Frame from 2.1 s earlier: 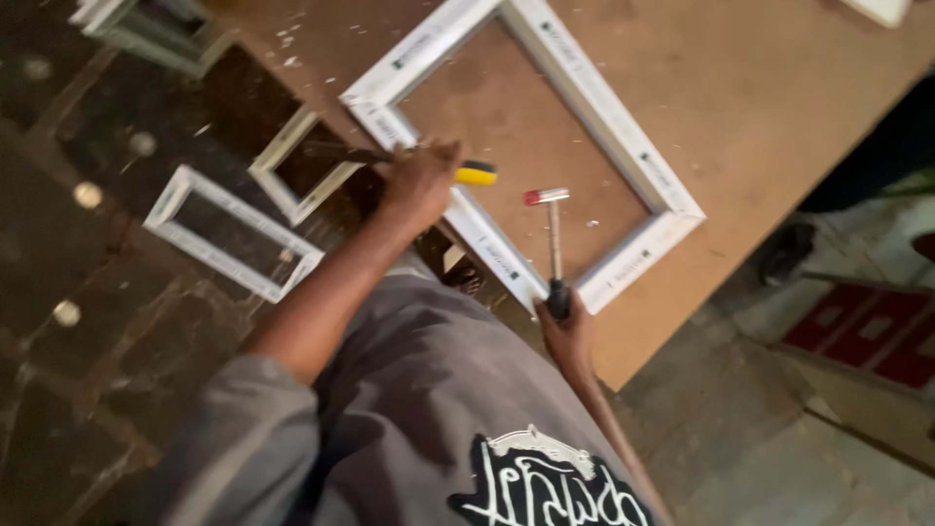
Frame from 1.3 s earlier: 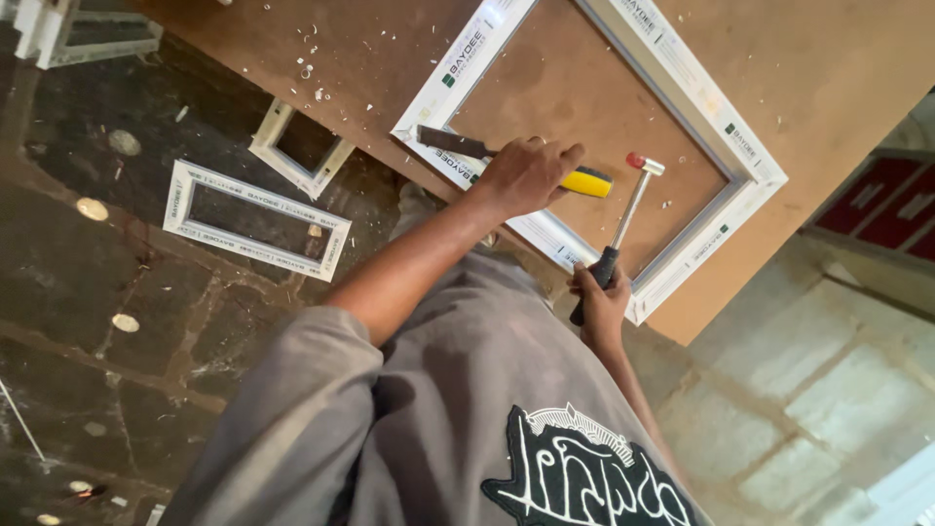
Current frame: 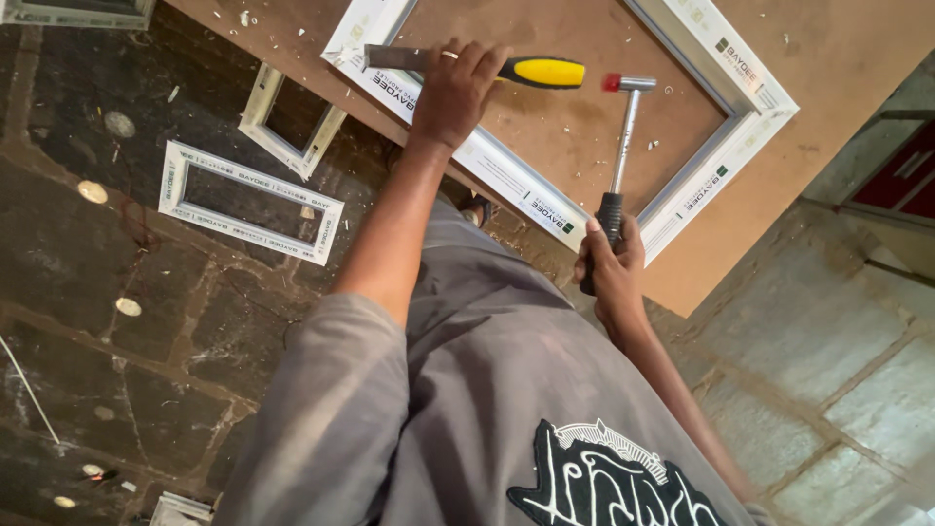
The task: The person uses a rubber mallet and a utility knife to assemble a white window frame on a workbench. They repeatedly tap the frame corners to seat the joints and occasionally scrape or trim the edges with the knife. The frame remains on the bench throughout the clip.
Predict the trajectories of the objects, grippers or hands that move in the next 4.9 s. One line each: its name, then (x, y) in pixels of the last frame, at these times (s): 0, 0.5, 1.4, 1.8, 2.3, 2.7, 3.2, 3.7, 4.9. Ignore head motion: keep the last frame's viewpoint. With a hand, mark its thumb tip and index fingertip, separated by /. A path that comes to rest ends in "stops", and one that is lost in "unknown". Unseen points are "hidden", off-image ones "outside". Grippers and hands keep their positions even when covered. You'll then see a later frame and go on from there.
red-tipped mallet with black grip: (617, 184) (611, 195) (595, 197) (622, 197) (596, 195) (608, 197) (598, 196) (596, 196) (583, 188)
left hand: (502, 76)/(515, 35) (503, 78)/(503, 44) (502, 82)/(501, 45) (504, 85)/(502, 49) (502, 86)/(501, 48) (503, 86)/(500, 50) (500, 84)/(497, 46) (504, 80)/(497, 44) (503, 81)/(494, 51)
right hand: (591, 221)/(599, 222) (598, 238)/(597, 226) (578, 244)/(579, 230) (590, 242)/(596, 228) (569, 241)/(575, 238) (569, 240)/(574, 233) (571, 242)/(573, 234) (573, 241)/(575, 234) (568, 232)/(567, 226)

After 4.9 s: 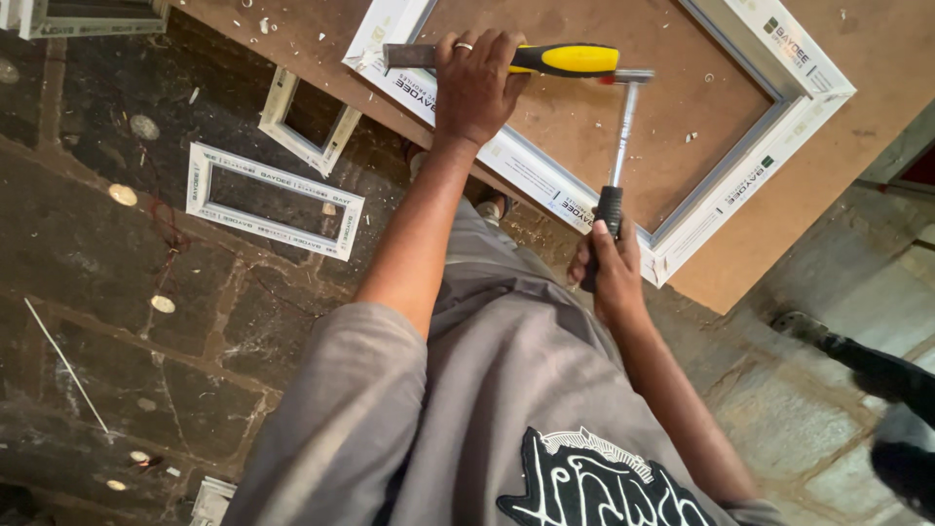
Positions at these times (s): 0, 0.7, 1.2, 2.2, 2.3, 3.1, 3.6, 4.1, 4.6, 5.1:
chisel with yellow and black handle: (501, 58) (495, 59) (483, 57) (484, 58) (484, 59) (486, 61) (481, 57) (482, 59) (480, 60) (473, 61)
red-tipped mallet with black grip: (614, 181) (652, 176) (617, 173) (638, 178) (682, 177) (593, 191) (647, 198) (610, 180) (600, 181) (618, 178)
left hand: (527, 71)/(518, 41) (528, 70)/(512, 44) (507, 70)/(497, 43) (507, 69)/(500, 38) (509, 74)/(501, 42) (513, 73)/(503, 43) (503, 67)/(498, 42) (517, 68)/(498, 44) (502, 69)/(495, 44) (489, 64)/(487, 46)
right hand: (598, 227)/(597, 220) (624, 219)/(619, 209) (605, 216)/(606, 213) (614, 232)/(616, 228) (634, 228)/(635, 221) (572, 233)/(574, 226) (595, 230)/(597, 223) (585, 230)/(588, 223) (582, 228)/(585, 223) (587, 223)/(588, 214)

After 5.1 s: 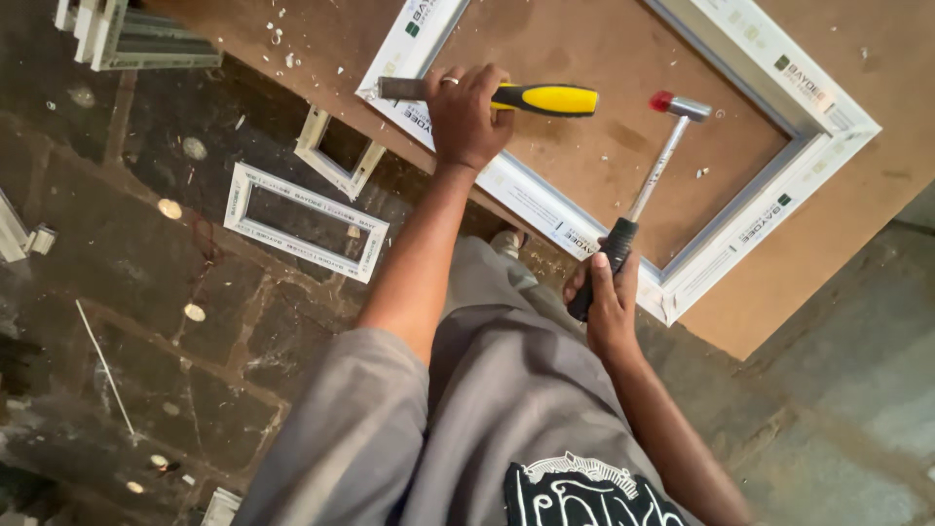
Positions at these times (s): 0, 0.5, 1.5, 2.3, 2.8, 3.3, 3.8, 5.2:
chisel with yellow and black handle: (488, 95) (488, 89) (489, 90) (476, 90) (468, 137) (437, 182) (415, 185) (375, 294)
red-tipped mallet with black grip: (631, 212) (628, 208) (621, 206) (600, 196) (605, 211) (604, 212) (629, 162) (666, 146)
left hand: (504, 97)/(502, 81) (506, 99)/(504, 77) (505, 94)/(504, 78) (503, 96)/(498, 77) (476, 159)/(494, 137) (441, 197)/(460, 180) (431, 194)/(429, 171) (395, 291)/(378, 273)
right hand: (598, 256)/(599, 247) (599, 258)/(597, 249) (598, 256)/(599, 244) (585, 242)/(588, 235) (578, 249)/(577, 252) (583, 240)/(569, 249) (613, 223)/(645, 207) unknown

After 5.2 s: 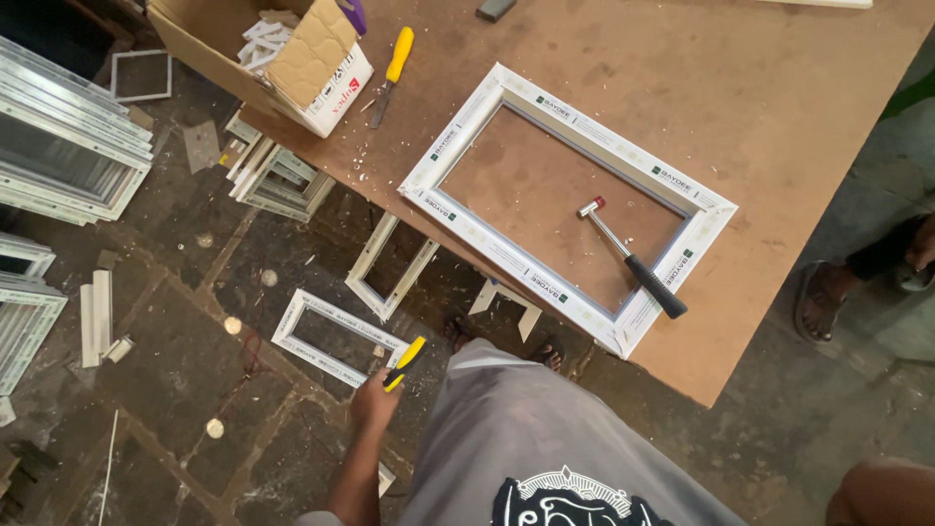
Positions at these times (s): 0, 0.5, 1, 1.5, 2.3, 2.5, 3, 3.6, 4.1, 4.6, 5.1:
chisel with yellow and black handle: (387, 383) (389, 380) (399, 382) (414, 325) (527, 221) stops
red-tipped mallet with black grip: (631, 260) (631, 260) (631, 260) (643, 260) (662, 332) (660, 354) (655, 347) (656, 309) (632, 298) (646, 308) (655, 313)
left hand: (406, 381)/(393, 365) (409, 377)/(396, 359) (417, 381)/(404, 362) (436, 322)/(425, 298) (524, 223)/(548, 203) (525, 223)/(546, 200) (535, 230)/(538, 205) (532, 231)/(536, 205) (532, 224)/(534, 194) (532, 224)/(537, 205) (533, 227)/(533, 208)

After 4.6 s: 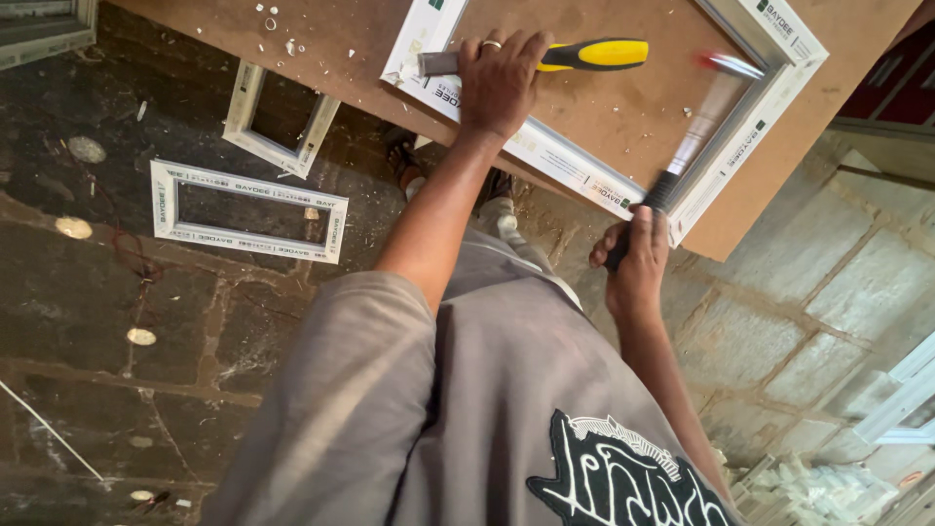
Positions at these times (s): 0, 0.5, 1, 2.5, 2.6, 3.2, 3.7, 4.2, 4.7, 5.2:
red-tipped mallet with black grip: (672, 168) (684, 173) (664, 160) (678, 157) (650, 157) (651, 160) (645, 154) (642, 147) stops
right hand: (646, 211)/(632, 212) (653, 211)/(635, 214) (652, 204)/(636, 209) (653, 202)/(634, 205) (647, 202)/(629, 206) (649, 202)/(628, 206) (640, 196)/(625, 203) (640, 187)/(623, 195) stops

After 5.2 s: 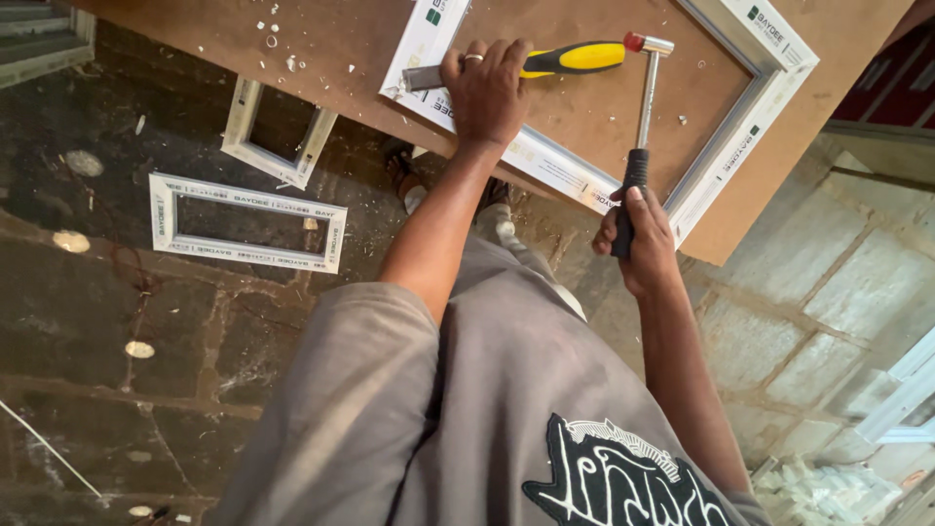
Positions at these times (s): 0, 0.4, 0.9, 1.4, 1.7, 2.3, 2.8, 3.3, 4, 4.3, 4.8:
chisel with yellow and black handle: (514, 66) (514, 64) (514, 65) (512, 65) (513, 64) (510, 63) (510, 64) (507, 64) (505, 63) (503, 59) (488, 36)
red-tipped mallet with black grip: (638, 150) (647, 137) (654, 147) (651, 143) (668, 147) (642, 146) (642, 148) (642, 148) (640, 155) (640, 146) (656, 111)
left hand: (516, 69)/(523, 44) (518, 67)/(524, 42) (517, 64)/(523, 41) (514, 66)/(523, 44) (511, 65)/(521, 41) (508, 68)/(519, 43) (511, 69)/(520, 43) (506, 67)/(517, 43) (509, 69)/(516, 41) (503, 64)/(512, 39) (485, 40)/(497, 17)
right hand: (639, 191)/(620, 198) (626, 186)/(611, 192) (640, 189)/(626, 196) (638, 189)/(626, 195) (644, 190)/(631, 197) (639, 189)/(626, 195) (639, 191)/(625, 198) (638, 193)/(621, 199) (640, 195)/(627, 201) (638, 190)/(625, 196) (647, 159)/(638, 163)

